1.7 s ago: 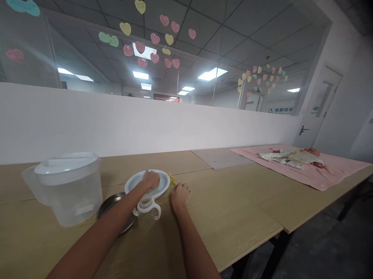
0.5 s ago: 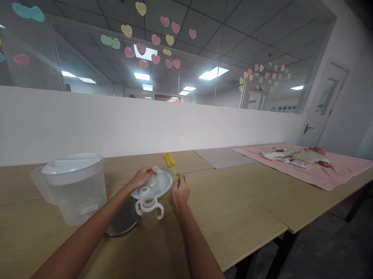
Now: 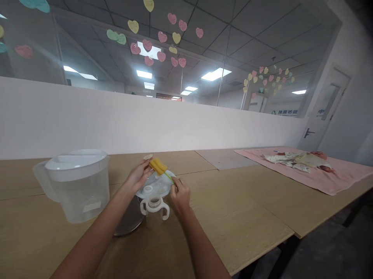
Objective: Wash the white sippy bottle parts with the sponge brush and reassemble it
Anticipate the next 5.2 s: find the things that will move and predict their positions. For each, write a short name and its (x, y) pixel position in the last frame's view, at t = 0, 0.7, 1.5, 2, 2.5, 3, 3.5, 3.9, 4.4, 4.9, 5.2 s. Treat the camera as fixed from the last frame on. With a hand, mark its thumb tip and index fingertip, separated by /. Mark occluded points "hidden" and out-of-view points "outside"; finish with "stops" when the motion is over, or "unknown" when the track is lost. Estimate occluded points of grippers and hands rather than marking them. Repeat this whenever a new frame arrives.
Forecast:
yellow sponge brush with green handle: (166, 173) (170, 177) (166, 184) (173, 179) (174, 177) (174, 177) (176, 182) (176, 183) (178, 182) (178, 182) (174, 185)
weighted straw with round top: (147, 164) (151, 163) (142, 165) (113, 216) (126, 213) stops
clear plastic bottle cap: hidden hidden hidden (150, 182) (158, 184) (154, 170) (162, 176) (161, 180) (162, 179) (162, 180) (158, 182)
left hand: (151, 161)/(154, 159) (156, 160)/(161, 159) (147, 164)/(148, 163) (128, 200)/(127, 200) (159, 191)/(160, 186) (156, 176)/(157, 163) (166, 183)/(171, 169) (164, 189)/(171, 175) stops
right hand: (177, 185)/(172, 178) (182, 187)/(178, 188) (180, 190)/(177, 193) (185, 187)/(181, 189) (185, 186)/(182, 187) (186, 186)/(182, 189) (186, 187)/(183, 192) (187, 186)/(183, 192) (189, 186)/(184, 192) (188, 186)/(184, 193) (185, 187)/(180, 193)

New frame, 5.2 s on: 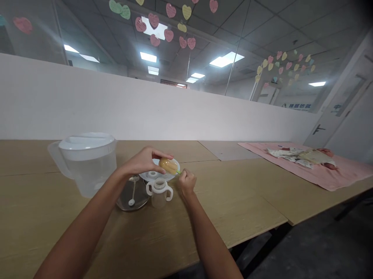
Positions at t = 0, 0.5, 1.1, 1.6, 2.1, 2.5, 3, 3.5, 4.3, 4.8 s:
yellow sponge brush with green handle: (177, 171) (180, 166) (180, 166) (180, 165) (181, 166) (176, 167) (183, 164) stops
clear plastic bottle cap: (165, 164) (126, 183) (126, 187) (126, 187) (126, 187) (126, 187) (126, 187) hidden hidden hidden
clear silicone nipple: hidden hidden hidden (163, 171) (162, 156) (164, 153) (139, 170) (132, 192) (135, 197) (133, 198)
left hand: (167, 173)/(174, 159) (128, 180)/(136, 169) (152, 168)/(155, 163) (164, 175)/(167, 172) (166, 161)/(166, 153) (165, 155)/(165, 149) (135, 173)/(144, 169) (133, 190)/(137, 193) (133, 196)/(137, 193) (139, 196)/(136, 193)
right hand: (187, 173)/(182, 178) (191, 172)/(186, 176) (191, 172)/(186, 176) (191, 172)/(186, 176) (191, 172)/(187, 175) (188, 172)/(185, 176) (194, 171)/(189, 175) stops

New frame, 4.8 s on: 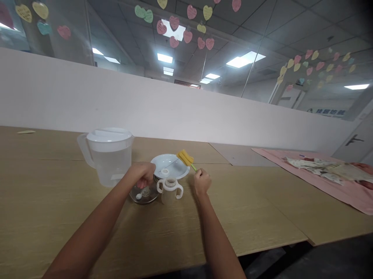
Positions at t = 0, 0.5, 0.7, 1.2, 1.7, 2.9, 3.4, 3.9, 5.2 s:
white screw collar ring: (165, 172) (165, 172) (165, 172) (166, 171) (175, 163) (178, 161) (177, 164) (177, 159) (147, 182)
left hand: (150, 189)/(148, 186) (150, 186)/(152, 184) (152, 184)/(152, 184) (170, 172)/(164, 175) (175, 166)/(174, 156) (177, 167)/(181, 152) (176, 171)/(180, 156) (175, 166)/(179, 154) (155, 180)/(150, 178)

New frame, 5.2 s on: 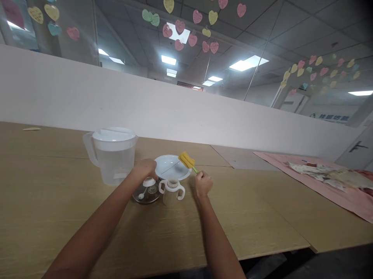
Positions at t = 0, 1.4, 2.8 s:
yellow sponge brush with green handle: (193, 167) (196, 161) (174, 151)
clear sippy bottle with white handles: (171, 192) (173, 191) (161, 150)
left hand: (157, 181)/(152, 178) (176, 195)/(179, 181) (166, 153)/(170, 149)
right hand: (203, 175)/(197, 177) (204, 173)/(199, 172) (182, 154)/(184, 162)

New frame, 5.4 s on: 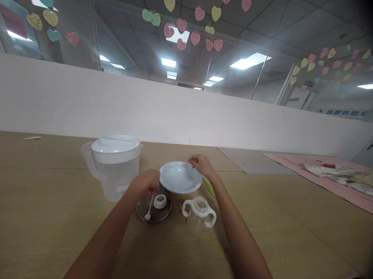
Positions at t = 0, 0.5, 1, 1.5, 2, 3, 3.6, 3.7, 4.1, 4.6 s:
weighted straw with round top: (151, 204) (173, 159) (181, 157) (183, 158) (188, 158) (193, 158) (199, 163) (199, 164) (197, 165) (177, 158)
thin wire straw brush: (191, 155) (209, 131) (214, 133) (196, 140) (201, 146) (201, 151) (211, 151) (212, 151) (218, 150) (234, 160)
left hand: (157, 192)/(158, 189) (174, 161)/(175, 159) (184, 155)/(183, 153) (190, 155)/(190, 154) (195, 159)/(196, 157) (196, 160)/(199, 161) (202, 168)/(205, 169) (202, 168)/(205, 168) (199, 169)/(203, 170) (180, 161)/(181, 160)
right hand: (192, 162)/(188, 162) (196, 143)/(197, 140) (201, 141)/(200, 140) (192, 147)/(188, 147) (199, 140)/(191, 147) (197, 144)/(192, 148) (219, 138)/(215, 143) (220, 138)/(217, 144) (224, 140)/(222, 147) (231, 151)/(231, 154)

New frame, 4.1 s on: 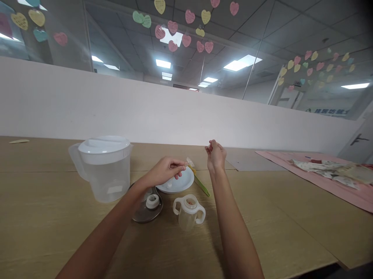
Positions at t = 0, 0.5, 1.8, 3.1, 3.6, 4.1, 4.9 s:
weighted straw with round top: (186, 164) (168, 158) (177, 159) (188, 205) (178, 213) (177, 205) (177, 205)
white screw collar ring: (153, 201) (153, 201) (153, 201) (153, 201) (152, 202) (151, 202) (175, 158)
thin wire straw brush: (207, 149) (224, 158) (172, 177) (172, 177) (172, 177) (172, 177) hidden
left hand: (187, 168)/(191, 168) (169, 160)/(171, 160) (181, 155)/(183, 154) (191, 190)/(197, 191) (188, 202)/(191, 199) (152, 198)/(150, 196) (175, 159)/(173, 162)
right hand: (213, 139)/(211, 146) (221, 150)/(221, 153) unknown

